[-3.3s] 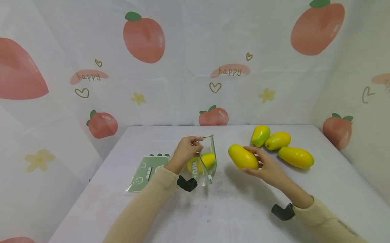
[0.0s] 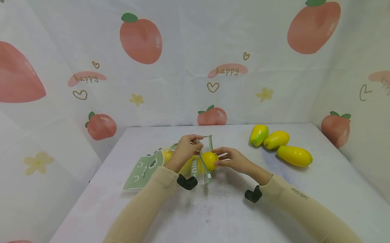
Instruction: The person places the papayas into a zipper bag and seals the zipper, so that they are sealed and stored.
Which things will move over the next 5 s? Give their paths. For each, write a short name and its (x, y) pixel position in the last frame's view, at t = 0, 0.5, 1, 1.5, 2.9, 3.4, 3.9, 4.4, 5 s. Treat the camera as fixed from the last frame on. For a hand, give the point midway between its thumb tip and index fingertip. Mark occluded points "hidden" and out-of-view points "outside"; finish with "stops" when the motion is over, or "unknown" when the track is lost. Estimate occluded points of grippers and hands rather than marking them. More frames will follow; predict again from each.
yellow papaya: (204, 163) (198, 164) (195, 166) stops
right hand: (211, 158) (208, 160) (205, 162) (204, 163) (223, 146) (245, 139) (271, 135) (289, 135) (297, 141)

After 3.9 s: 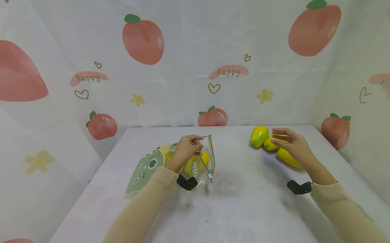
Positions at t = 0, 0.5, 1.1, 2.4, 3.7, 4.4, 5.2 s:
yellow papaya: (292, 158) (292, 158) (292, 158) (295, 158) (287, 149) (268, 145) (246, 151)
right hand: (272, 136) (289, 136) (298, 142) (299, 154) (292, 145) (273, 142) (249, 149)

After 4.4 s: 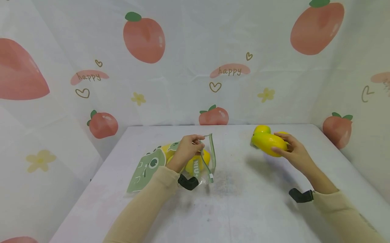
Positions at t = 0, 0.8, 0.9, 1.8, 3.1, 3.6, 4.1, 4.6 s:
yellow papaya: (196, 163) (196, 163) (196, 163) (197, 163) (183, 163) stops
yellow papaya: (269, 144) (247, 150) (245, 151) (228, 162) (210, 163) (206, 162) (203, 162) (201, 161)
right hand: (274, 141) (250, 148) (248, 149) (227, 160) (212, 160) (210, 159) stops

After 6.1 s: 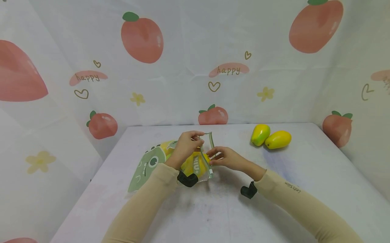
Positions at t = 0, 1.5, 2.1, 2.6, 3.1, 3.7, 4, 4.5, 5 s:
right hand: (206, 160) (238, 142) (262, 132) (279, 126) (284, 128) (286, 130) (284, 131) (283, 133) (285, 140)

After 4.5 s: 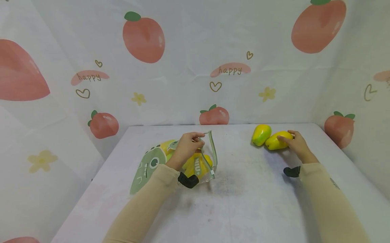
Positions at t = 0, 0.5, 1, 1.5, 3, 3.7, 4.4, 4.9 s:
yellow papaya: (197, 165) (197, 165) (197, 165) (197, 165) (197, 165) (197, 165) (192, 165) (189, 165)
yellow papaya: (279, 140) (282, 145) (283, 148) (284, 146) (250, 140) (229, 154) (220, 157) (213, 158)
right hand: (285, 133) (286, 140) (287, 146) (288, 143) (252, 138) (230, 152) (220, 155) (217, 156)

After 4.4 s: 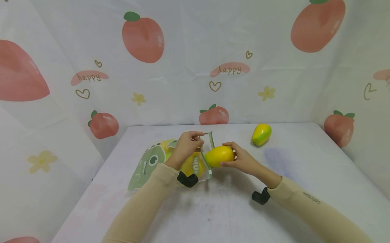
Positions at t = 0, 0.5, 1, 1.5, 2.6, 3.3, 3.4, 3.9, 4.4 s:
yellow papaya: (219, 157) (213, 158) (206, 160) (200, 160) (197, 161) stops
right hand: (219, 154) (217, 155) (211, 156) (209, 158) (215, 152) (236, 134) (239, 131) (256, 127) (265, 129)

